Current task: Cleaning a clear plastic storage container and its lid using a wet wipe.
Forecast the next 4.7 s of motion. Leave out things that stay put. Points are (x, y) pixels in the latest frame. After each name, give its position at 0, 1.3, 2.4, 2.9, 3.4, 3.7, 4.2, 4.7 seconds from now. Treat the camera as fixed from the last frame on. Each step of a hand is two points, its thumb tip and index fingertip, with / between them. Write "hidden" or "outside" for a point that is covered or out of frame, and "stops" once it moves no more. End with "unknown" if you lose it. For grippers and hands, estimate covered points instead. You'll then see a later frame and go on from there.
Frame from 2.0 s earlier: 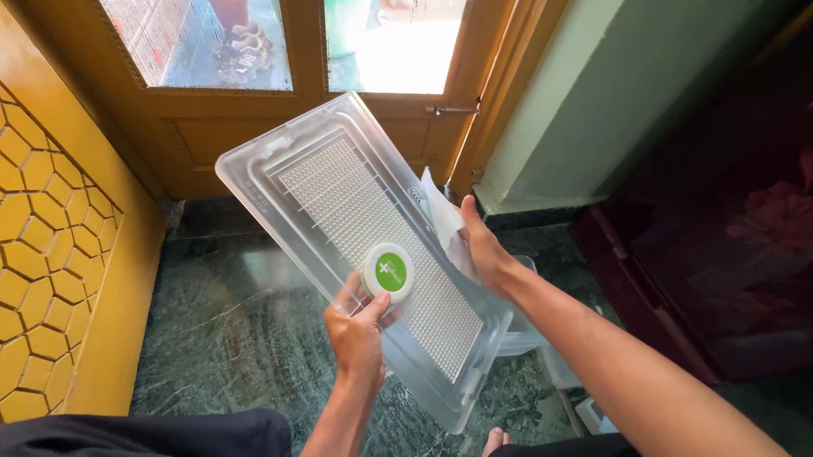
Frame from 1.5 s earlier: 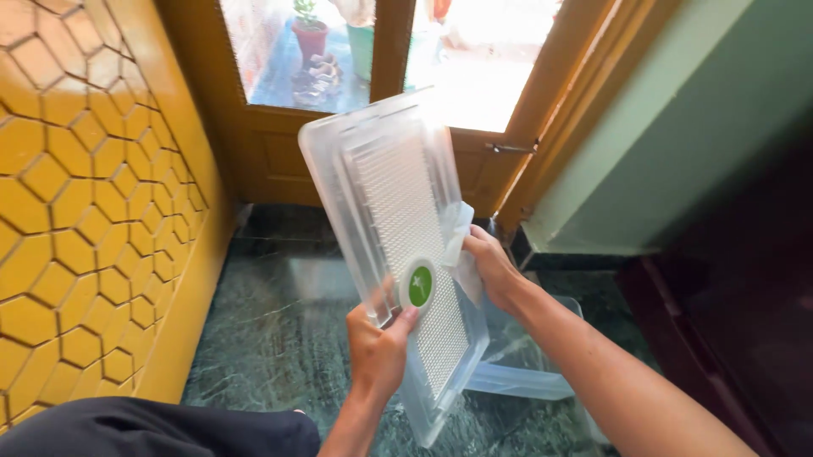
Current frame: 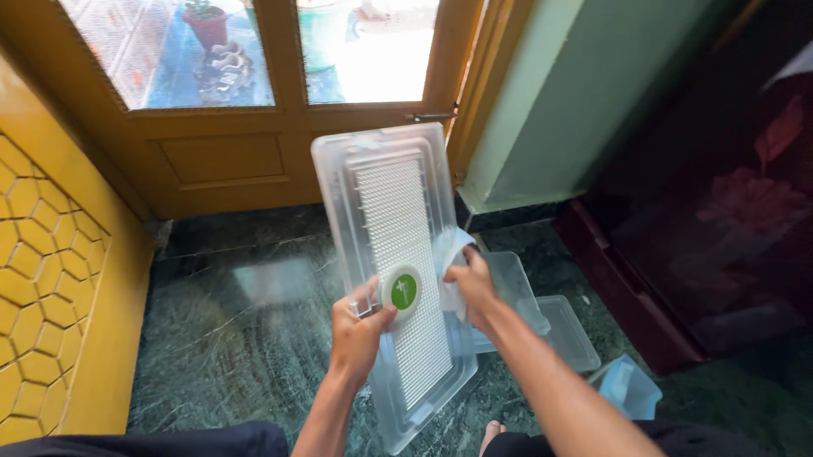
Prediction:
large clear plastic lid with green disc: (400, 279) (420, 290) (404, 288) (464, 321) (480, 326) stops
white wet wipe: (451, 260) (476, 268) (460, 265) (492, 190) (460, 198) (401, 218) (407, 203) (406, 210)
left hand: (394, 307)/(394, 273) (405, 311)/(405, 281) (380, 287)/(389, 276) (430, 316)/(444, 308) (446, 326)/(458, 318) (445, 328)/(456, 325) (449, 327)/(461, 319) (452, 329)/(463, 324)
right hand: (446, 275)/(442, 246) (476, 293)/(485, 253) (434, 308)/(445, 268) (454, 225)/(473, 186) (437, 248)/(442, 204) (401, 301)/(390, 242) (407, 277)/(401, 217) (390, 303)/(385, 236)

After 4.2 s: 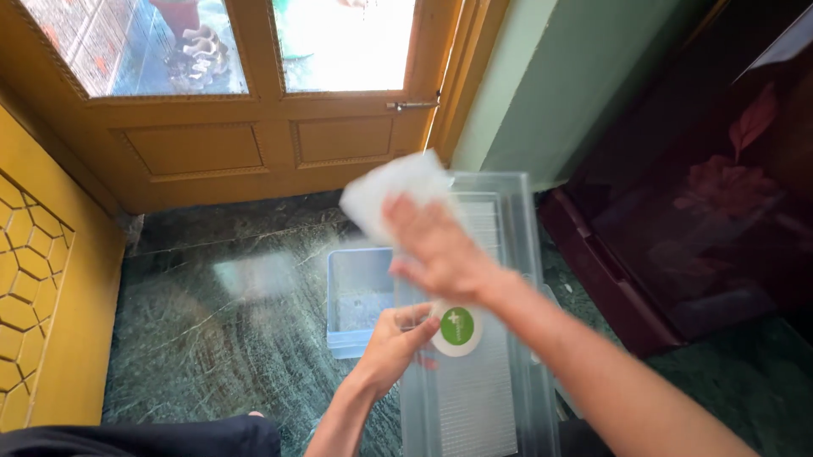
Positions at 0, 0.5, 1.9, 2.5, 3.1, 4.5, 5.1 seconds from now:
large clear plastic lid with green disc: (473, 317) (474, 318) (409, 281) (430, 291) (285, 266) (369, 239) (388, 259)
white wet wipe: (394, 193) (393, 201) (399, 285) (377, 232) (421, 308) (499, 267) (455, 232)
left hand: (437, 319)/(449, 311) (440, 321)/(451, 315) (336, 288)/(383, 288) (387, 296)/(417, 310) (236, 315)/(276, 295) (300, 267)/(346, 250) (330, 284)/(365, 279)
right hand: (395, 269)/(388, 208) (377, 297)/(371, 228) (375, 350)/(365, 294) (369, 281)/(373, 219) (426, 357)/(414, 330) (474, 224)/(484, 245) (443, 250)/(464, 213)

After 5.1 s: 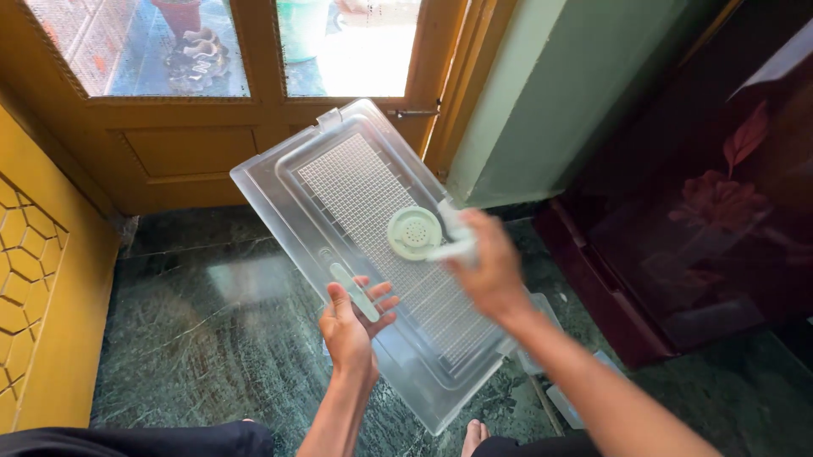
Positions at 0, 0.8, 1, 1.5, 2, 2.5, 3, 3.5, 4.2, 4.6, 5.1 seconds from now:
large clear plastic lid with green disc: (387, 260) (475, 307) (476, 308) (466, 297) (412, 275) (443, 290) (464, 315) (482, 325) (475, 326) (442, 296) (442, 304)
white wet wipe: (455, 235) (500, 194) (499, 198) (494, 196) (453, 236) (455, 227) (442, 220) (489, 187) (478, 188) (411, 265) (409, 263)
left hand: (331, 284)/(364, 280) (402, 302)/(429, 319) (403, 302)/(429, 318) (400, 302)/(424, 314) (360, 283)/(388, 291) (380, 290)/(407, 299) (391, 296)/(422, 313) (415, 304)/(440, 327) (417, 300)/(439, 322) (367, 286)/(400, 302) (387, 307)/(408, 305)
right hand: (443, 252)/(464, 216) (480, 196)/(507, 162) (497, 183)/(526, 146) (501, 185)/(519, 145) (438, 249)/(463, 208) (407, 268)/(421, 213) (410, 278)/(401, 236) (447, 222)/(452, 175) (438, 226)/(449, 175) (375, 309)/(382, 250) (371, 325)/(378, 260)

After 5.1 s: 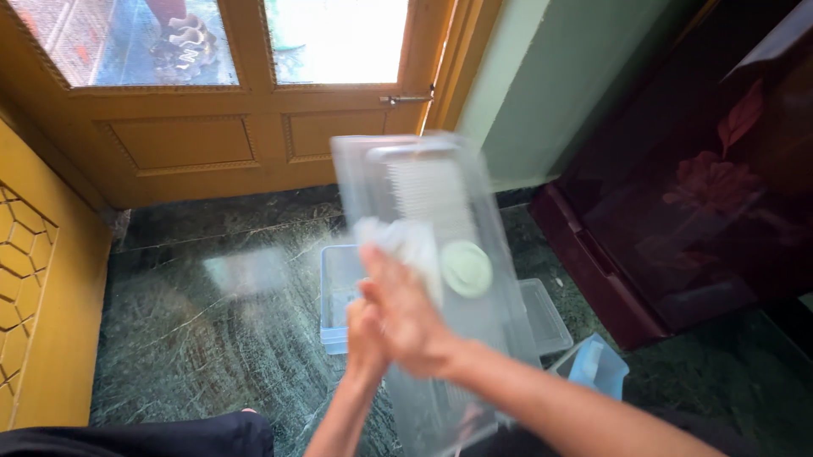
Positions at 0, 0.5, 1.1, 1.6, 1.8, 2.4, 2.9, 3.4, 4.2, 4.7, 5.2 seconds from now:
large clear plastic lid with green disc: (438, 292) (304, 239) (265, 229) (286, 217) (319, 226) (264, 209) (363, 218) (291, 210) (383, 248) (323, 239) (302, 225)
white wet wipe: (404, 251) (402, 330) (413, 269) (423, 246) (444, 228) (428, 238) (453, 192) (471, 217) (468, 241) (478, 273) (474, 219)
left hand: (383, 295)/(405, 294) (260, 296)/(305, 275) (235, 306)/(282, 274) (256, 297)/(304, 268) (279, 295)/(326, 274) (237, 286)/(290, 265) (326, 285)/(364, 268) (247, 284)/(302, 262) (306, 268)/(354, 270) (263, 284)/(308, 269) (256, 291)/(303, 267)
right hand: (367, 315)/(373, 249) (364, 405)/(378, 338) (407, 302)/(412, 262) (434, 243)/(427, 227) (425, 253)/(439, 224) (409, 274)/(418, 234) (427, 234)/(444, 187) (450, 247)/(457, 217) (471, 204)/(449, 219) (472, 231)/(465, 255) (497, 182)/(491, 188)

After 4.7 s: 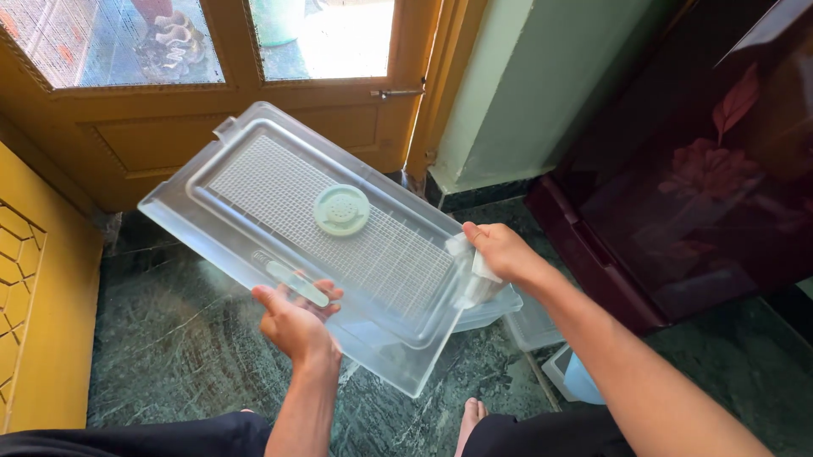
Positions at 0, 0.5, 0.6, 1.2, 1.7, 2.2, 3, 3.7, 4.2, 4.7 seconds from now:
large clear plastic lid with green disc: (315, 241) (292, 229) (299, 229) (271, 241) (266, 224) (236, 223) (318, 230) (305, 225) (253, 223) (305, 205)
white wet wipe: (473, 269) (465, 216) (461, 241) (441, 265) (411, 271) (409, 326) (387, 312) (387, 297) (449, 257) (465, 270)
left hand: (255, 290)/(301, 273) (248, 297)/(296, 271) (250, 296)/(301, 271) (233, 309)/(278, 280) (242, 299)/(284, 271) (214, 311)/(259, 279) (270, 302)/(313, 280) (268, 296)/(310, 269) (263, 268)/(288, 248) (270, 274)/(299, 265)
right hand: (465, 227)/(459, 251) (487, 177)/(481, 184) (432, 227)/(432, 214) (432, 284)/(438, 242) (407, 280)/(411, 249) (404, 375)/(378, 346) (386, 373)/(351, 333) (379, 353)/(353, 327) (391, 291)/(403, 281) (445, 243)/(457, 248)

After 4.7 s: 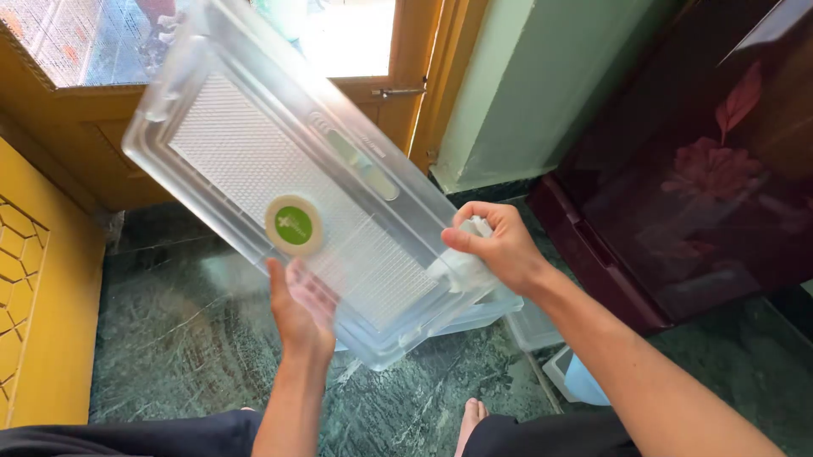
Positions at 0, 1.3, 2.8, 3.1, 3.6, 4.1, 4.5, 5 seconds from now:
large clear plastic lid with green disc: (305, 197) (433, 246) (412, 241) (296, 222) (333, 231) (557, 278) (642, 273) (656, 273)
white wet wipe: (464, 263) (494, 167) (476, 202) (371, 291) (467, 219) (640, 283) (723, 277) (687, 259)
left hand: (270, 266)/(299, 257) (395, 285)/(400, 295) (382, 275)/(392, 279) (296, 270)/(313, 273) (314, 263)/(330, 267) (521, 309)/(519, 307) (524, 327)/(515, 309) (492, 325)/(488, 313)
right hand: (444, 236)/(457, 241) (484, 182)/(520, 152) (445, 229)/(464, 182) (368, 339)/(360, 296) (458, 228)/(481, 226) (615, 278)/(611, 274) (685, 285)/(725, 288) (672, 273)/(700, 267)

